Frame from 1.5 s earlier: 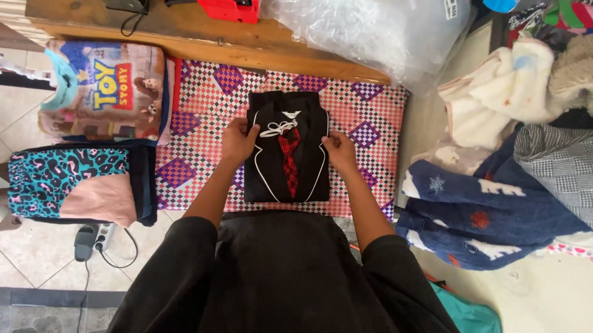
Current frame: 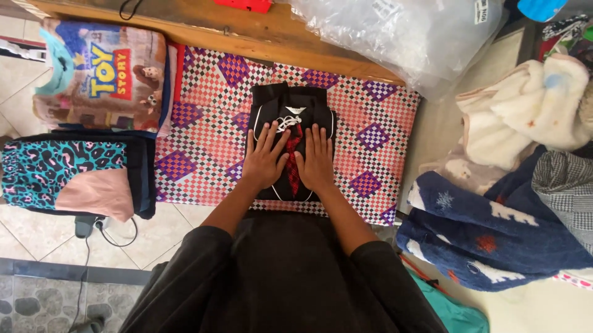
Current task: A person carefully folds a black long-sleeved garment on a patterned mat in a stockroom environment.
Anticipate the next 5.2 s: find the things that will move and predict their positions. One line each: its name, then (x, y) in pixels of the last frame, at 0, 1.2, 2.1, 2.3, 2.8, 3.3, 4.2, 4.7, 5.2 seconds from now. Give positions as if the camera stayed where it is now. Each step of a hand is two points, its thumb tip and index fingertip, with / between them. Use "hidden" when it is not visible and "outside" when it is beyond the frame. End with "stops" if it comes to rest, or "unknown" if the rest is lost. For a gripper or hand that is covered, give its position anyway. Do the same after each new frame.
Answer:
black top with white piping and red plaid tie: (292, 145) (135, 90) (76, 67) (100, 75) (98, 67) stops
black blazer with gray lining: hidden hidden hidden hidden hidden outside outside outside (395, 166)
left hand: (288, 153)/(290, 130) (101, 134)/(79, 121) (41, 66)/outside (86, 53)/(65, 22) (153, 105)/(140, 78) (358, 156)/(370, 145) outside (571, 163)/outside (366, 175)/(398, 122)
right hand: (296, 151)/(307, 129) (160, 65)/(143, 27) (82, 36)/(68, 10) (100, 89)/(86, 40) (154, 79)/(143, 50) (393, 155)/(392, 152) outside (513, 257)/(498, 256) (387, 179)/(372, 185)

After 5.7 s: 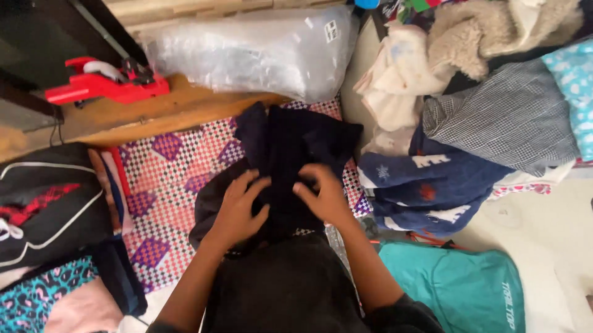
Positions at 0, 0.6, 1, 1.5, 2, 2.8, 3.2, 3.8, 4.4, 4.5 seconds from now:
black blazer with gray lining: (232, 208) (232, 208) (232, 208) hidden hidden (256, 189) (257, 184) (271, 175) (268, 175) (261, 171)
dark navy garment: (295, 153) (319, 150) (483, 70) outside outside hidden hidden hidden hidden hidden
left hand: (265, 206)/(269, 178) (315, 161)/(318, 142) (582, 118)/outside outside outside (244, 225)/(239, 203) (220, 187)/(218, 168) (240, 188)/(224, 175) (208, 189)/(210, 185) (185, 186)/(190, 183)
right hand: (294, 186)/(300, 171) (314, 200)/(356, 140) (551, 122)/outside outside outside (271, 203)/(272, 184) (292, 172)/(299, 163) (300, 186)/(297, 169) (290, 150)/(290, 152) (309, 133)/(313, 140)

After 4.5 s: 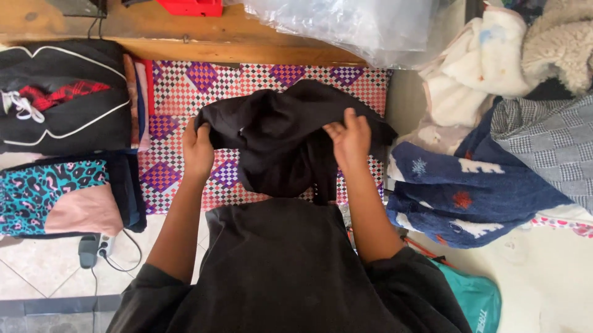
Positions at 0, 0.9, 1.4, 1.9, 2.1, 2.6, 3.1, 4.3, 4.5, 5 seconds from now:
black blazer with gray lining: (287, 134) (302, 132) (302, 138) (290, 129) (279, 133) (280, 126) (272, 123) (281, 128) stops
left hand: (206, 128)/(212, 126) (244, 187)/(262, 163) (260, 123)/(269, 124) (253, 136)/(238, 121) (299, 179)/(280, 156) (282, 143)/(294, 142) (290, 152)/(293, 142) (265, 157)/(275, 153) (298, 172)/(301, 154) (299, 153)/(292, 151)
right hand: (347, 109)/(348, 119) (298, 161)/(303, 141) (311, 164)/(322, 143) (337, 113)/(324, 113) (328, 99)/(316, 105) (293, 160)/(306, 131) (304, 147)/(304, 142) (323, 141)/(318, 140) (308, 142)/(303, 141) (306, 154)/(306, 141)

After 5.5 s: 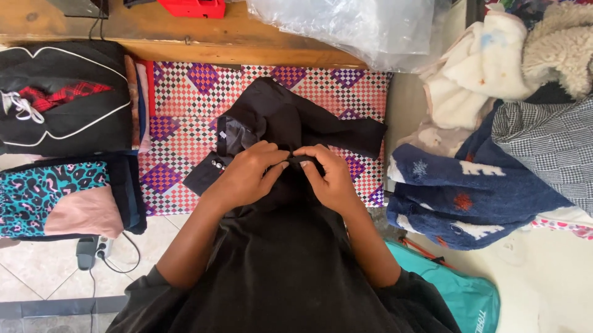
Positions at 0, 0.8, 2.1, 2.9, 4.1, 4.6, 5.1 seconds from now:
black blazer with gray lining: (280, 134) (281, 140) (287, 150) (285, 144) (286, 161) (291, 150) (288, 149)
left hand: (283, 161)/(292, 164) (275, 162)/(287, 151) (268, 156)/(261, 124) (227, 122)/(225, 131) (295, 152)/(297, 149) (281, 122)/(295, 138) (269, 146)/(263, 118)
right hand: (305, 159)/(294, 155) (342, 137)/(338, 133) (401, 113)/(387, 120) (381, 115)/(394, 103) (338, 131)/(334, 132) (341, 114)/(362, 93) (302, 136)/(300, 121)

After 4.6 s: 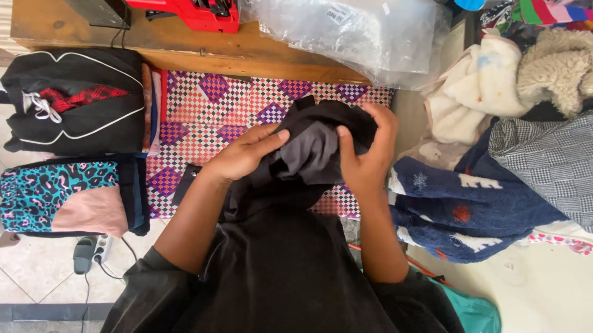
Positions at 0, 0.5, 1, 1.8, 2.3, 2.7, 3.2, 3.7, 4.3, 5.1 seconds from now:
black blazer with gray lining: (298, 155) (294, 156) (290, 161) (284, 157) (286, 156) (284, 157) (290, 158) (291, 159) (293, 156) (290, 161)
small white tag: hidden hidden (272, 114) (272, 114) (272, 114) (272, 114) (272, 114) (299, 134) (298, 134) (301, 142)
small white tag: hidden hidden hidden (299, 160) (315, 152) (327, 145) (342, 137) hidden hidden hidden
left hand: (290, 129)/(303, 145) (276, 152)/(272, 125) (246, 137)/(264, 134) (247, 124)/(256, 128) (245, 127)/(262, 130) (243, 122)/(256, 121) (265, 122)/(271, 136) (282, 139)/(281, 161) (297, 143)/(296, 140) (281, 149)/(286, 142)
right hand: (347, 123)/(367, 104) (309, 144)/(307, 129) (331, 151)/(332, 166) (311, 154)/(312, 151) (304, 160)/(307, 157) (330, 152)/(324, 153) (354, 139)/(352, 137) (300, 134)/(300, 136) (301, 141)/(302, 138) (314, 139)/(306, 145)

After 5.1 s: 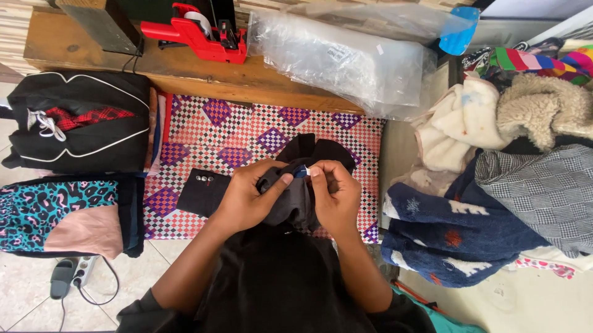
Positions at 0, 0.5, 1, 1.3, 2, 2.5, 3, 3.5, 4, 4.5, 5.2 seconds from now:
black blazer with gray lining: (295, 188) (241, 193) (205, 176) (213, 167) (234, 159) (239, 161) (235, 167) (298, 175) (305, 168) (294, 152) (294, 168)
small white tag: (308, 171) (250, 170) (210, 135) (223, 91) (231, 87) stops
left hand: (287, 176)/(291, 170) (225, 178)/(231, 172) (173, 141)/(176, 148) (182, 131)/(183, 131) (218, 114)/(226, 87) (223, 131)/(226, 91) (216, 130)/(220, 116) (283, 144)/(291, 120) (277, 129)/(278, 111) (262, 119)/(254, 89) (285, 202)/(285, 184)
right hand: (317, 168)/(309, 173) (265, 166)/(261, 169) (223, 138)/(221, 138) (226, 100)/(230, 93) (231, 94)/(231, 83) (233, 133)/(230, 100) (266, 140)/(280, 144) (346, 156)/(350, 151) (331, 153)/(358, 126) (296, 175)/(300, 165) (284, 197)/(288, 191)

